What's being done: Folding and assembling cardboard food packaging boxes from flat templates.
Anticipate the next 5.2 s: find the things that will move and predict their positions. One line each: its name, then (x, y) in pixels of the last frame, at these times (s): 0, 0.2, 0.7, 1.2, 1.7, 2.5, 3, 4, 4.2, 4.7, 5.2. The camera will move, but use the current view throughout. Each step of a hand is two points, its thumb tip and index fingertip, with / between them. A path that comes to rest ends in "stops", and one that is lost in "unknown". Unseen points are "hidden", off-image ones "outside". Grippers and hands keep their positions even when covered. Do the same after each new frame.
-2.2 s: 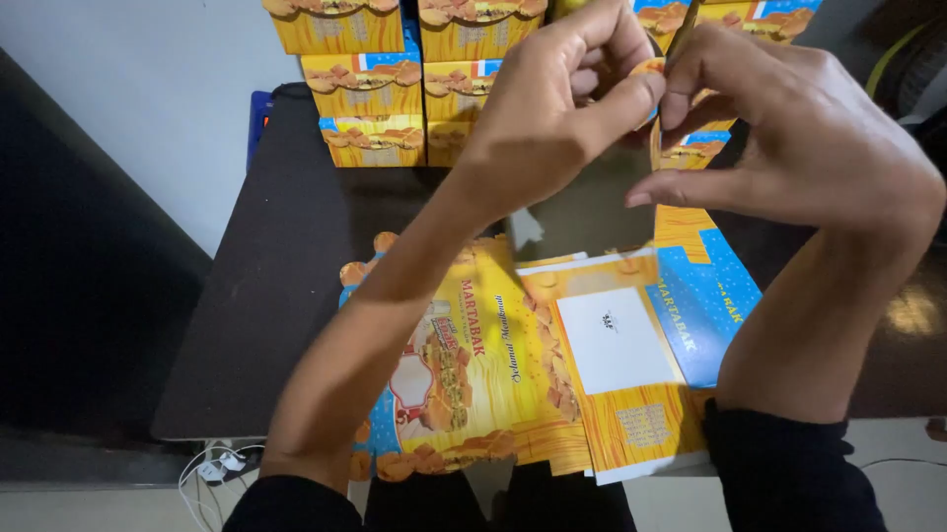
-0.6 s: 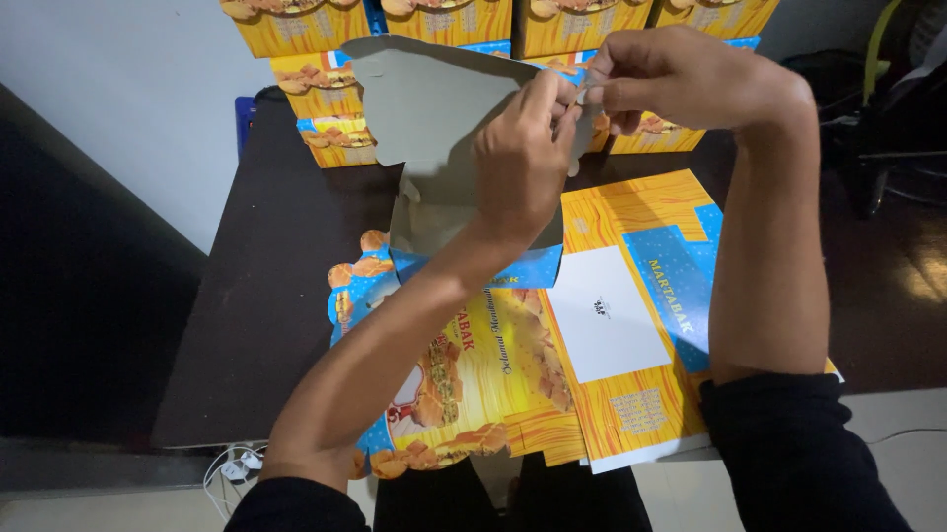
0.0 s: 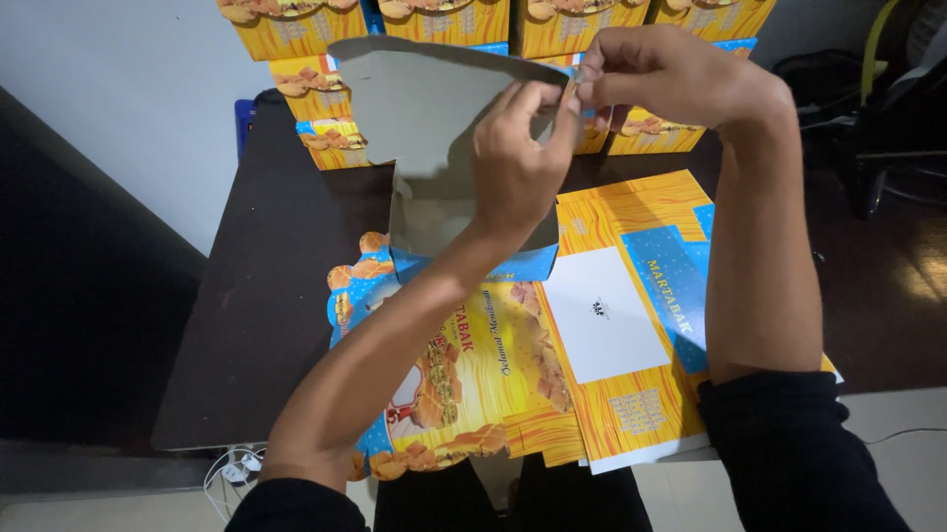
yellow and blue martabak box: (459, 166) (455, 159) (446, 156) (442, 150) (440, 150) (440, 151) (438, 159) (439, 154) stops
left hand: (572, 103)/(563, 114) (561, 91)/(556, 81) (527, 85)/(532, 85) (534, 70)/(538, 57) (534, 85)/(539, 77) (535, 84)/(539, 74) (540, 86)/(541, 81) (546, 83)/(549, 83) (544, 84)/(547, 76) (543, 84)/(553, 80) (545, 85)/(543, 94)
right hand: (583, 90)/(584, 99) (578, 85)/(573, 90) (552, 90)/(560, 90) (547, 82)/(555, 85) (544, 81)/(551, 83) (545, 79)/(556, 81) (546, 80)/(555, 82) (554, 92)/(557, 81) (553, 92)/(556, 83) (553, 90)/(557, 83) (547, 100)/(558, 92)

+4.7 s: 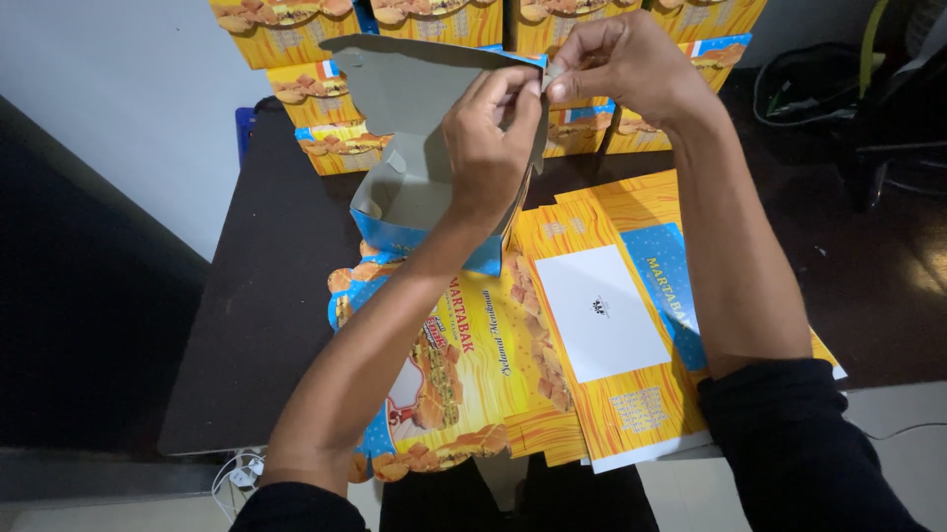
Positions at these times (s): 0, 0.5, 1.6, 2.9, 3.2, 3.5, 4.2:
yellow and blue martabak box: (432, 152) (434, 155) (439, 149) (444, 165) (446, 165) (451, 168) (452, 149)
left hand: (534, 86)/(544, 82) (536, 87)/(534, 96) (529, 97)/(524, 105) (547, 96)/(543, 100) (548, 100)/(542, 111) (552, 92)/(551, 87) (569, 96)/(559, 113)
right hand: (545, 92)/(550, 84) (539, 102)/(550, 93) (536, 135)/(534, 88) (560, 86)/(550, 74) (556, 89)/(557, 79) (576, 117)/(551, 74) (574, 127)/(574, 86)

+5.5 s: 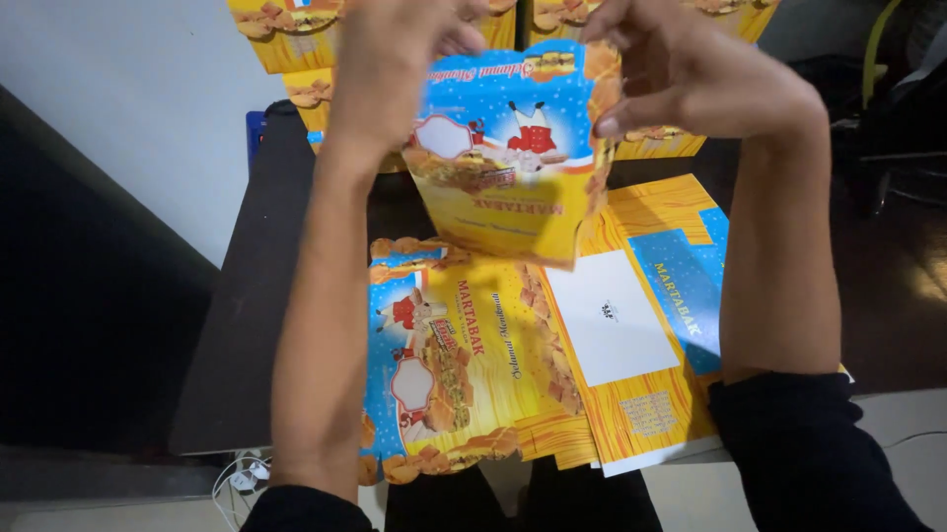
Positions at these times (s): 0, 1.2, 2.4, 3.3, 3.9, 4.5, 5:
yellow and blue martabak box: (511, 151) (471, 171) (461, 181) (482, 168) (493, 169) (516, 169) (563, 192)
left hand: outside/(479, 13) (489, 24)/(465, 45) (509, 78)/(521, 56) (525, 55)/(537, 36) (539, 57)/(553, 36) (538, 32)/(565, 27) (612, 91)/(586, 60)
right hand: (606, 130)/(583, 41) (535, 60)/(545, 79) (544, 53)/(554, 64) (566, 34)/(585, 39) (581, 44)/(588, 51) (584, 26)/(591, 24) (623, 31)/(614, 28)

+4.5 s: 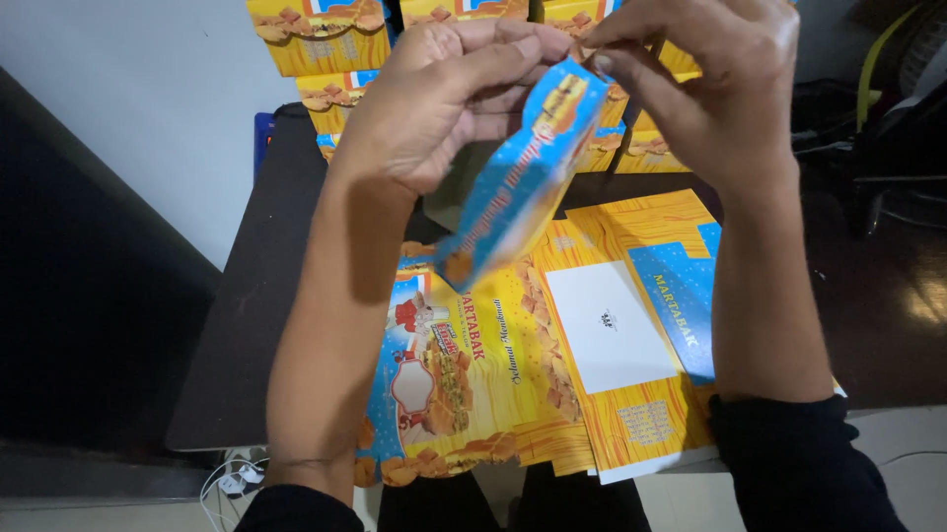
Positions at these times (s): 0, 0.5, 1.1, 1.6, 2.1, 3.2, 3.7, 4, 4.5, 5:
yellow and blue martabak box: (518, 177) (563, 202) (523, 185) (483, 186) (477, 182) (476, 181) (470, 178) (473, 176) (471, 157) (533, 120)
left hand: (543, 48)/(568, 43) (612, 105)/(588, 76) (587, 122)/(552, 116) (579, 125)/(570, 108) (587, 122)/(569, 98) (575, 111)/(562, 109) (559, 108)/(556, 103) (541, 101)/(557, 98) (533, 81)/(534, 88) (536, 61)/(527, 66)
right hand: (587, 43)/(593, 42) (624, 50)/(615, 46) (627, 125)/(610, 65) (622, 111)/(599, 75) (611, 106)/(592, 82) (606, 102)/(590, 91) (585, 93)/(588, 92) (583, 85)/(583, 92) (552, 170)/(543, 49) (605, 151)/(606, 18)

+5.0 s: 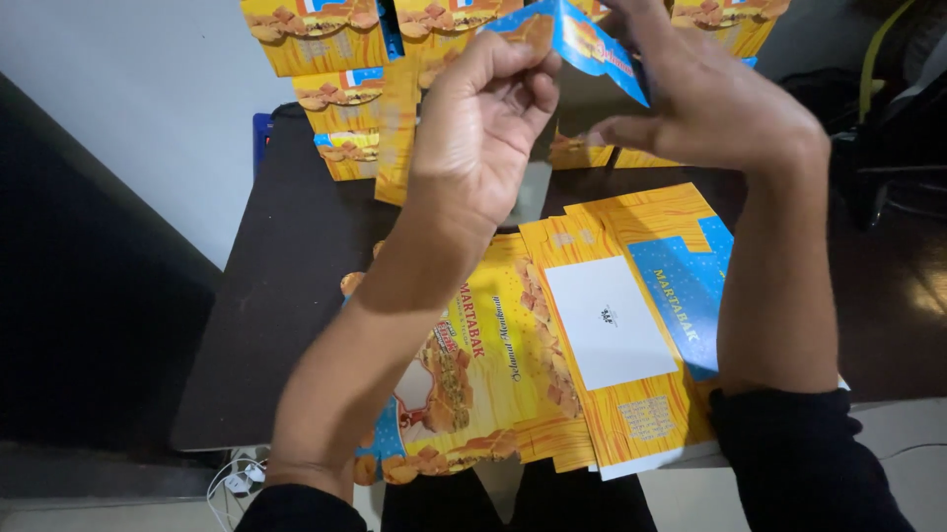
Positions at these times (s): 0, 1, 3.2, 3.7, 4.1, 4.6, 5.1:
yellow and blue martabak box: (525, 111) (567, 183) (558, 282) (561, 275) (568, 277) (561, 279) (592, 259)
left hand: (527, 51)/(518, 55) (529, 59)/outside (455, 235)/(435, 232) (473, 230)/(480, 213) (456, 248)/(468, 233) (449, 234)/(471, 227) (489, 295)/(536, 214)
right hand: (599, 141)/(597, 6) (618, 54)/(596, 47) (643, 246)/(685, 246) (630, 223)/(624, 227) (676, 216)/(657, 214) (649, 274)/(630, 209) (649, 272)/(657, 220)

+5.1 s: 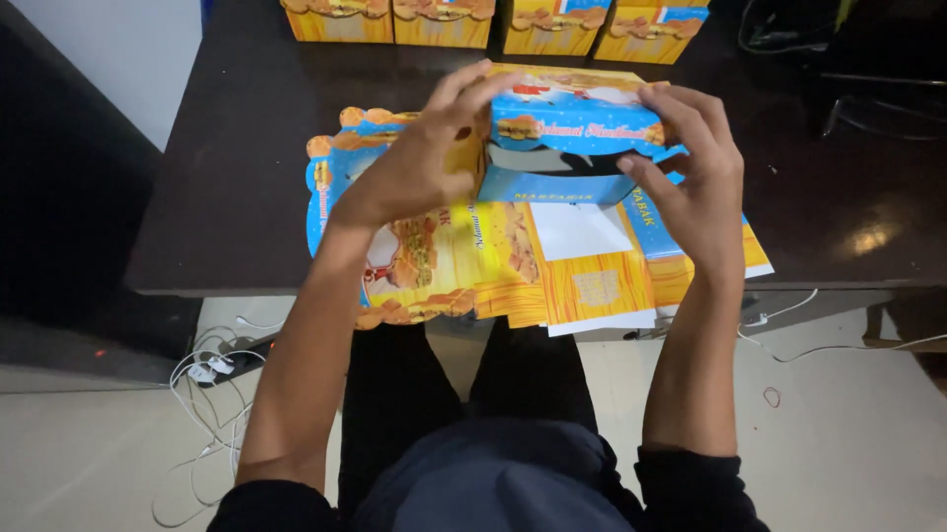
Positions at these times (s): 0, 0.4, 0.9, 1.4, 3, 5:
yellow and blue martabak box: (570, 136) (572, 131) (564, 123) (557, 123) (549, 119) hidden
left hand: (463, 172)/(518, 80) (504, 163)/(523, 101) (502, 150)/(521, 85) (495, 142)/(510, 95) (524, 167)/(490, 94) (512, 189)/(501, 175)
right hand: (624, 154)/(639, 97) (633, 162)/(654, 110) (624, 157)/(641, 110) (614, 160)/(631, 122) (586, 201)/(637, 99) (679, 88)/(672, 5)

